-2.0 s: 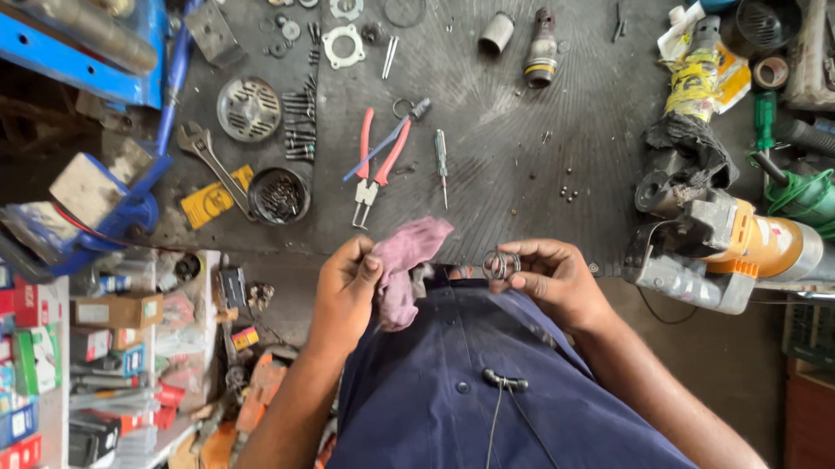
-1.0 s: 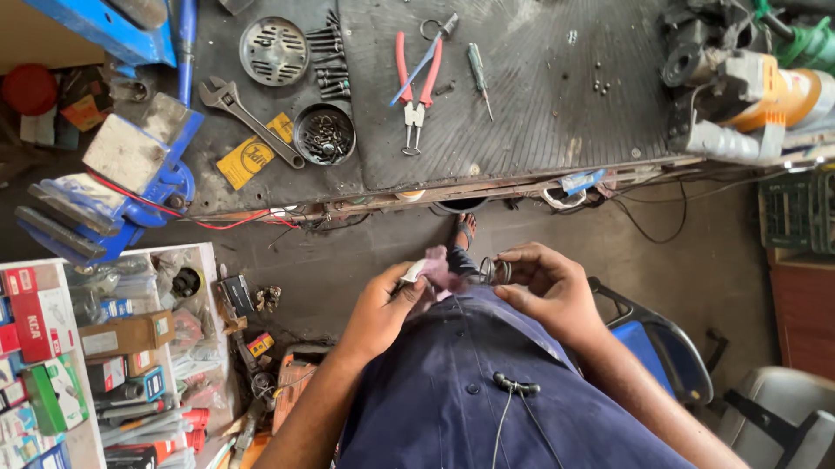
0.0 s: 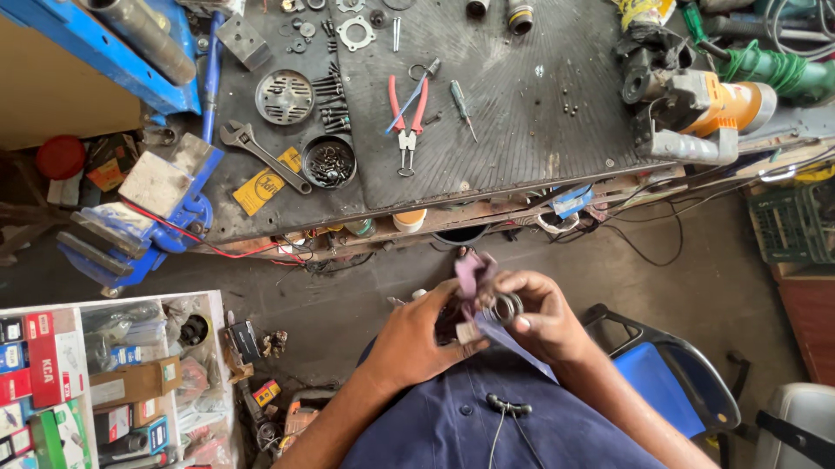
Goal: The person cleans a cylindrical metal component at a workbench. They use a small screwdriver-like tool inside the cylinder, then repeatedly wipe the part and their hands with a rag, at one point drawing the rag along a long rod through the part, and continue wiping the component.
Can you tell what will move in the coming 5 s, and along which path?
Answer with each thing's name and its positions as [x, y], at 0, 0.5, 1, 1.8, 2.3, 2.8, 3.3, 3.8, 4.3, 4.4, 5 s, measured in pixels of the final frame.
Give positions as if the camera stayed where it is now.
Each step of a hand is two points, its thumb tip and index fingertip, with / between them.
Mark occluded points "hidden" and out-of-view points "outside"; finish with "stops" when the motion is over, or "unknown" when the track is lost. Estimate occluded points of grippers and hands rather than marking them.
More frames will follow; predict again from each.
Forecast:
pink rag: [471, 280] [452, 267] [430, 294] [514, 261] [588, 209] [571, 153] [589, 179] [565, 177] [545, 171] [563, 175] [577, 167]
metal coil spring: [504, 307] [499, 298] [489, 300] [550, 257] [575, 176] [602, 140] [627, 155] [573, 176] [598, 156] [601, 148] hidden
left hand: [483, 346]/[463, 285] [431, 270]/[434, 277] [439, 290]/[445, 273] [523, 271]/[528, 254] [573, 230]/[576, 207] [598, 159]/[593, 160] [602, 179]/[593, 169] [572, 196]/[581, 175] [555, 163]/[551, 151] [573, 172]/[574, 167] [595, 187]/[582, 186]
right hand: [521, 326]/[505, 293] [513, 319]/[500, 280] [494, 318]/[500, 285] [545, 265]/[549, 242] [586, 163]/[568, 193] [619, 126]/[593, 146] [625, 164]/[628, 153] [574, 155]/[572, 189] [614, 124]/[595, 163] [622, 135]/[604, 151] [607, 183]/[598, 176]

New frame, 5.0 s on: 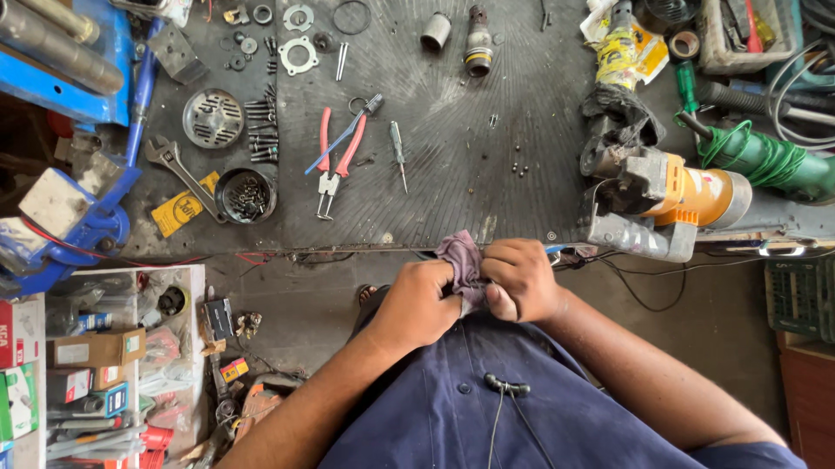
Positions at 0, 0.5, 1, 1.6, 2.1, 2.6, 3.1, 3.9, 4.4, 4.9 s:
pink rag: [462, 264] [463, 296] [385, 240] [341, 307] [313, 252] [320, 322] [371, 238] [395, 217] [429, 240] [437, 239]
metal coil spring: hidden hidden hidden [357, 285] [375, 285] [342, 311] [383, 273] [440, 219] [482, 231] [488, 243]
left hand: [475, 292]/[464, 286] [475, 291]/[476, 311] [391, 279]/[385, 270] [351, 287]/[356, 319] [324, 274]/[340, 267] [343, 307]/[335, 335] [365, 269]/[373, 258] [425, 232]/[417, 227] [446, 257]/[449, 241] [450, 257]/[458, 236]
right hand: [484, 292]/[489, 274] [485, 289]/[491, 279] [427, 251]/[415, 271] [347, 277]/[375, 277] [393, 282]/[382, 282] [335, 317]/[362, 288] [379, 279]/[406, 252] [482, 227]/[490, 211] [484, 225]/[479, 214] [488, 239]/[490, 243]

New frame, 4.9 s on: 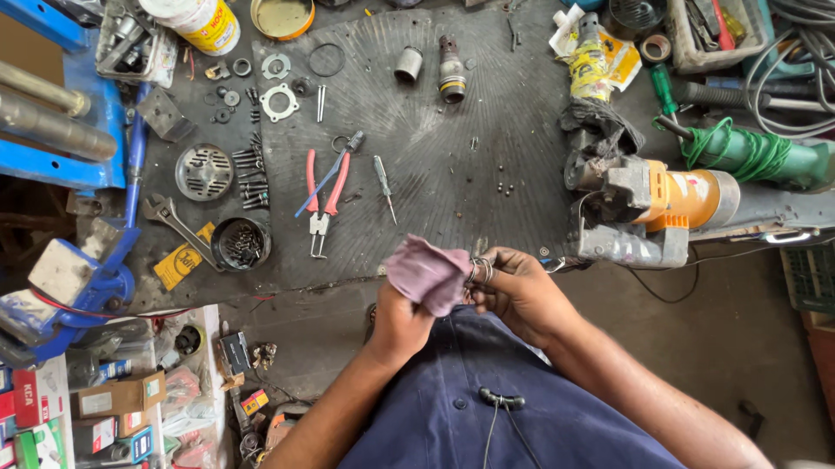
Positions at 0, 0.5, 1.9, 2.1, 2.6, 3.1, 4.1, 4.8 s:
pink rag: [428, 272] [443, 291] [318, 278] [315, 295] [356, 304] [395, 279] [457, 304] [475, 313]
metal coil spring: [480, 270] [479, 286] [343, 332] [342, 345] [371, 337] [446, 301] [484, 328] [541, 299]
left hand: [442, 289]/[448, 268] [470, 312]/[469, 293] [313, 283]/[338, 288] [296, 288]/[323, 277] [358, 334]/[373, 319] [420, 311]/[414, 289] [463, 334]/[469, 314] [477, 325]/[486, 313]
right hand: [480, 266]/[483, 269] [487, 285]/[484, 277] [370, 323]/[352, 331] [367, 338]/[353, 346] [383, 330]/[377, 328] [455, 293]/[456, 295] [496, 324]/[490, 314] [559, 295]/[550, 283]

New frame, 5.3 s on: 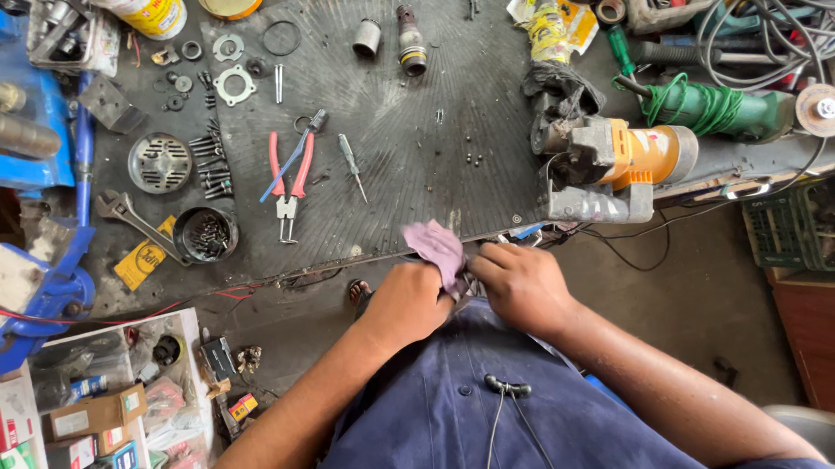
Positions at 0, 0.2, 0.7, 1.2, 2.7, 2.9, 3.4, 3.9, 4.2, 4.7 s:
pink rag: [438, 251] [446, 268] [442, 263] [455, 274] [444, 268] [314, 247] [344, 245] [286, 247] [311, 258] [335, 263]
metal coil spring: [467, 281] [471, 282] [469, 286] [473, 275] [473, 292] [442, 285] [361, 270] [327, 260] [325, 276] [361, 275]
left hand: [461, 292]/[458, 279] [459, 292]/[452, 291] [461, 296]/[455, 284] [465, 279]/[471, 272] [448, 278]/[451, 268] [285, 212]/[298, 206] [345, 251]/[349, 243] [292, 262]/[284, 253] [305, 270]/[314, 257] [326, 282]/[328, 273]
right hand: [486, 279]/[478, 271] [484, 287]/[474, 279] [489, 280]/[479, 271] [487, 271]/[473, 257] [462, 292]/[468, 318] [455, 293]/[465, 306] [378, 281]/[375, 266] [329, 283]/[333, 271] [321, 301]/[328, 287] [375, 286]/[383, 279]

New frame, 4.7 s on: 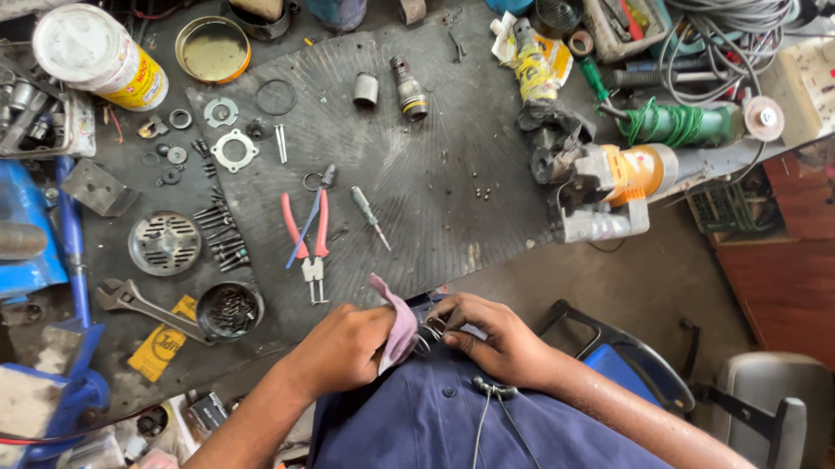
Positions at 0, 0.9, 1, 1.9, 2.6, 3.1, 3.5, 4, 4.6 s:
pink rag: [398, 326] [419, 279] [422, 280] [500, 256] [512, 311] [525, 231] [484, 239] [434, 250] [403, 177]
metal coil spring: [429, 335] [478, 131] stops
black rag: [555, 120] [555, 120] [555, 120] [555, 120] [555, 120] [555, 120] [555, 120] [555, 120] [603, 88]
left hand: [392, 346]/[395, 337] [408, 270]/[420, 258] [407, 286]/[416, 261] [528, 261]/[499, 221] [532, 337]/[503, 314] [566, 253]/[572, 217] [564, 291]/[537, 259] [425, 247]/[417, 242] [412, 200]/[403, 180]
right hand: [444, 342]/[452, 335] [501, 167]/[497, 140] [486, 249]/[470, 201] [523, 212]/[461, 256] [561, 351]/[519, 316] [551, 223]/[464, 254] [589, 323]/[554, 283] [568, 154]/[576, 96] [604, 91]/[611, 73]

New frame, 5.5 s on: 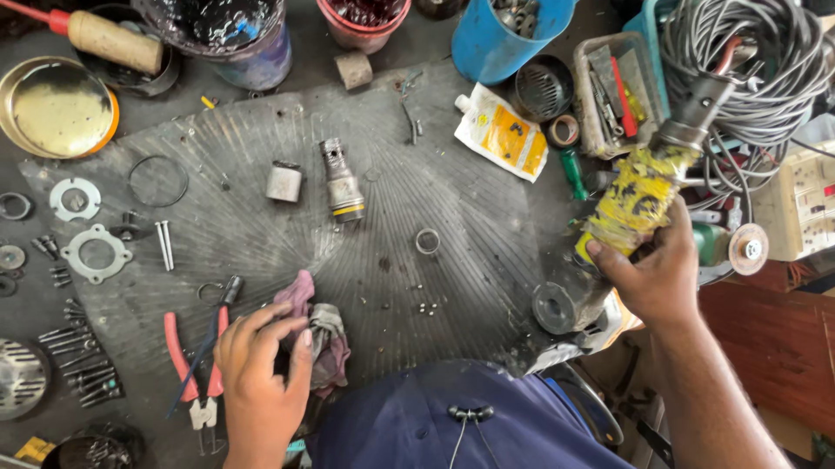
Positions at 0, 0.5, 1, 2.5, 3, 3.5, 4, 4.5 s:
pink rag: [318, 336] [305, 320] [315, 426] outside outside outside [404, 376] [403, 397]
yellow-taped power tool housing: [634, 202] [492, 193] [489, 185] stops
left hand: [310, 337]/[298, 322] [334, 362]/[324, 322] [289, 420]/[300, 384] outside outside outside/[428, 458] [416, 395]/[384, 361] [248, 449]/outside
right hand: [592, 240]/[635, 188] [479, 236]/[508, 178] [440, 391]/[450, 305] outside outside [498, 380]/[534, 333] [538, 294]/[551, 283] [484, 360]/[486, 340]

